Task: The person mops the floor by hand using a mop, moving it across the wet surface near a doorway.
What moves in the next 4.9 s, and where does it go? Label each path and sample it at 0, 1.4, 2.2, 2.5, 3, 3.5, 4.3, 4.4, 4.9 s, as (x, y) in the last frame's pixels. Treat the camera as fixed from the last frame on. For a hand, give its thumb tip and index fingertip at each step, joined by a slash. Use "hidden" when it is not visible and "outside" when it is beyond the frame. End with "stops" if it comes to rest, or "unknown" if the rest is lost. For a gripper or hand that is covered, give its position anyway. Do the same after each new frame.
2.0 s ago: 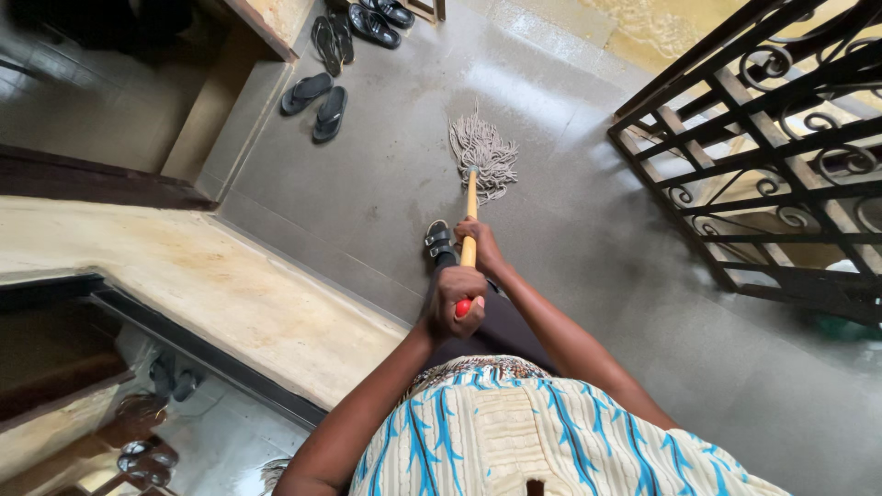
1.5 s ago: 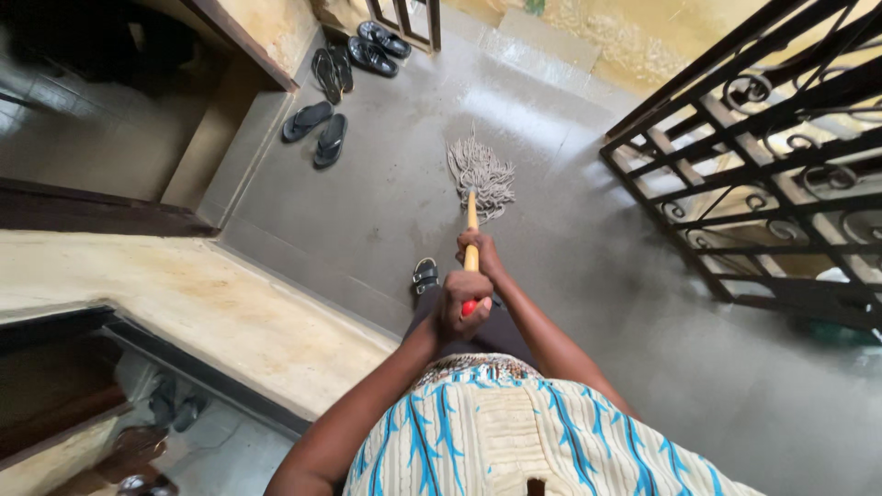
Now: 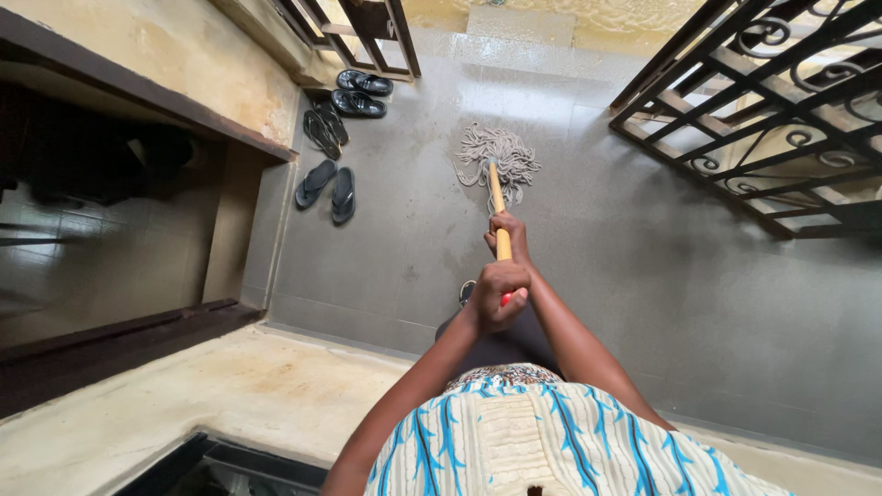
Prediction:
string mop with wooden handle: (498, 193) (545, 136) (565, 157) (568, 155) (572, 126) (565, 162) (532, 198) (530, 202) (521, 217)
left hand: (527, 292)/(514, 293) (573, 246)/(562, 247) (589, 265)/(584, 262) (594, 265)/(583, 261) (571, 235)/(565, 233) (574, 261)/(568, 259) (518, 295)/(512, 294) (511, 305)/(512, 306) (494, 307)/(489, 305)
right hand: (488, 233)/(499, 233) (530, 190)/(539, 192) (544, 210)/(557, 211) (544, 208)/(555, 211) (542, 187)/(549, 185) (540, 211)/(547, 210) (506, 238)/(516, 240) (502, 244)/(512, 245) (492, 249)/(500, 250)

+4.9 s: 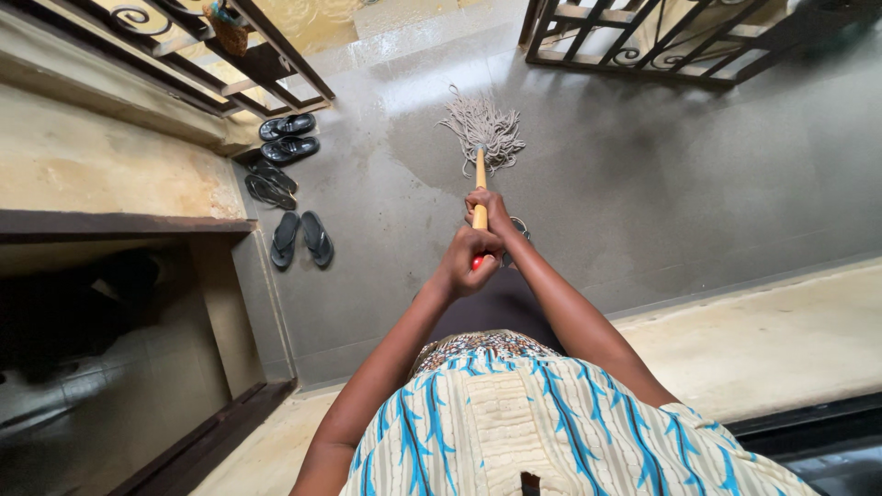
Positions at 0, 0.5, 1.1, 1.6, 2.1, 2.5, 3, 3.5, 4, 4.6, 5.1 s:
string mop with wooden handle: (481, 171) (471, 183) (474, 192) (482, 181) (494, 172) (503, 170) (496, 173) (480, 175) (474, 195) (495, 172) (504, 174)
left hand: (493, 260)/(488, 261) (490, 265)/(483, 268) (505, 271)/(498, 273) (535, 246)/(528, 248) (569, 217)/(554, 215) (571, 217)/(559, 214) (505, 229)/(492, 227) (453, 241)/(442, 242) (426, 257)/(420, 254) (460, 271)/(454, 265) (478, 235)/(467, 242)
right hand: (470, 216)/(478, 213) (463, 217)/(474, 219) (464, 229)/(478, 224) (481, 219)/(495, 214) (494, 204)/(503, 203) (493, 197)/(499, 199) (472, 200)/(484, 203) (454, 206)/(463, 205) (442, 218)/(455, 218) (470, 214)/(476, 215) (482, 196)/(485, 206)

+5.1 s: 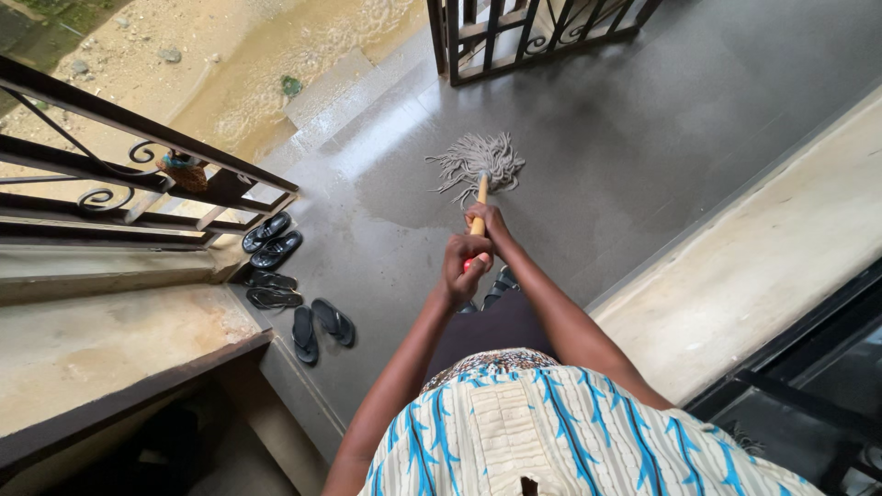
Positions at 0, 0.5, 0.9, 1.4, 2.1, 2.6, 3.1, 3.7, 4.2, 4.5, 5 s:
string mop with wooden handle: (482, 192) (496, 181) (507, 168) (523, 173) (523, 155) (525, 162) (513, 165) (506, 155) (497, 167) (502, 164) (516, 147)
left hand: (485, 257)/(478, 266) (521, 239)/(514, 253) (551, 236)/(538, 243) (577, 235)/(561, 238) (575, 247)/(561, 251) (559, 247)/(550, 244) (541, 237)/(535, 239) (520, 255)/(513, 253) (484, 246)/(477, 247) (500, 243)/(490, 243) (520, 225)/(512, 227)
right hand: (470, 218)/(477, 226) (486, 220)/(495, 215) (498, 213)/(510, 206) (510, 212)/(524, 210) (510, 211)/(517, 207) (508, 199)/(517, 208) (495, 206)/(506, 204) (491, 205)/(500, 207) (472, 213)/(479, 211) (479, 208)/(489, 206) (493, 190)/(500, 193)

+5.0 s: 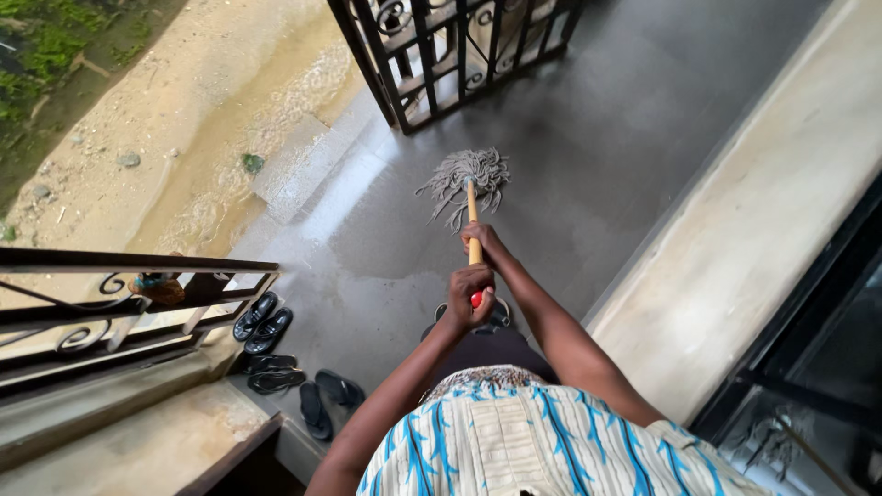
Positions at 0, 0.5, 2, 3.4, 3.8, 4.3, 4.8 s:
string mop with wooden handle: (471, 205) (482, 213) (457, 233) (478, 235) (492, 224) (492, 230) (473, 240)
left hand: (490, 289)/(484, 291) (506, 299)/(501, 296) (419, 290)/(415, 290) (431, 318)/(424, 314) (452, 304)/(443, 305) (445, 342)/(448, 337) (433, 314)/(429, 312)
right hand: (462, 242)/(470, 244) (471, 239)/(479, 243) (433, 255)/(444, 255) (445, 267)/(455, 269) (459, 262)/(468, 263) (461, 270)/(471, 274) (447, 270)/(457, 272)

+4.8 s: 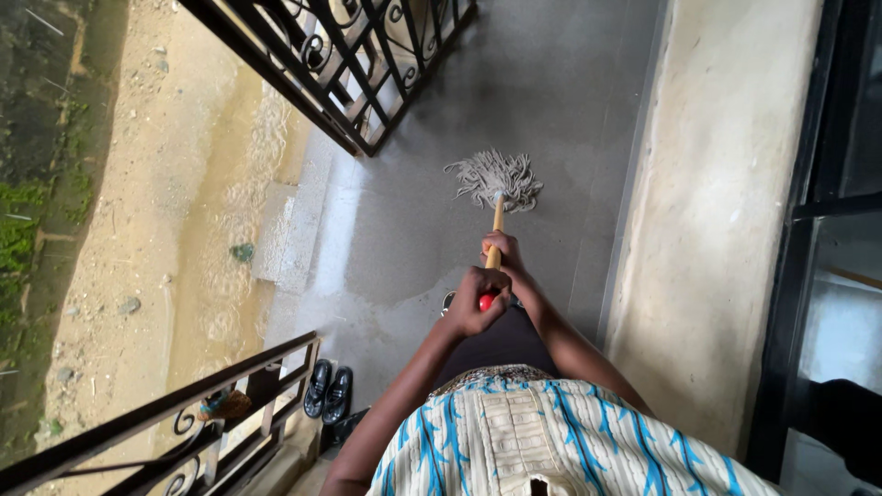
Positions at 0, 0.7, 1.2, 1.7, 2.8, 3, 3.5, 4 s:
string mop with wooden handle: (498, 216) (498, 203) (501, 218) (513, 212) (540, 208) (543, 203) (552, 192) (541, 216)
left hand: (502, 300)/(497, 300) (486, 283)/(480, 284) (486, 294)/(478, 293) (495, 292)/(487, 294) (527, 298)/(522, 295) (535, 290)/(531, 290) (533, 292)/(534, 288) (517, 301)/(518, 296)
right hand: (482, 257)/(493, 254) (475, 238)/(487, 237) (478, 250)/(488, 250) (482, 251)/(492, 248) (506, 250)/(515, 248) (512, 248)/(521, 244) (518, 240)/(528, 238) (507, 254)/(517, 252)

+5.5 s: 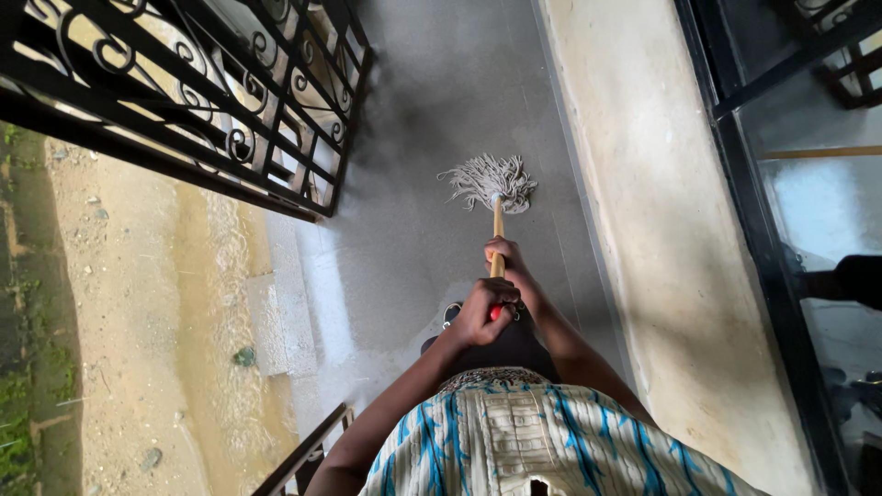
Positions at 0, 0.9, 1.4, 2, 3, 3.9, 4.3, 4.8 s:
string mop with wooden handle: (498, 219) (497, 205) (510, 216) (529, 206) (533, 215) (528, 192) (520, 215) (513, 225)
left hand: (507, 312)/(512, 304) (492, 302)/(491, 299) (516, 297)/(512, 295) (554, 303)/(548, 301) (568, 298)/(560, 293) (533, 287)/(524, 286) (505, 309)/(499, 306) (489, 315)/(486, 313)
right hand: (487, 264)/(496, 259) (481, 254)/(490, 249) (494, 253)/(501, 252) (512, 255)/(521, 251) (516, 249)/(523, 249) (504, 239)/(513, 238) (490, 259)/(498, 254) (485, 267)/(494, 265)

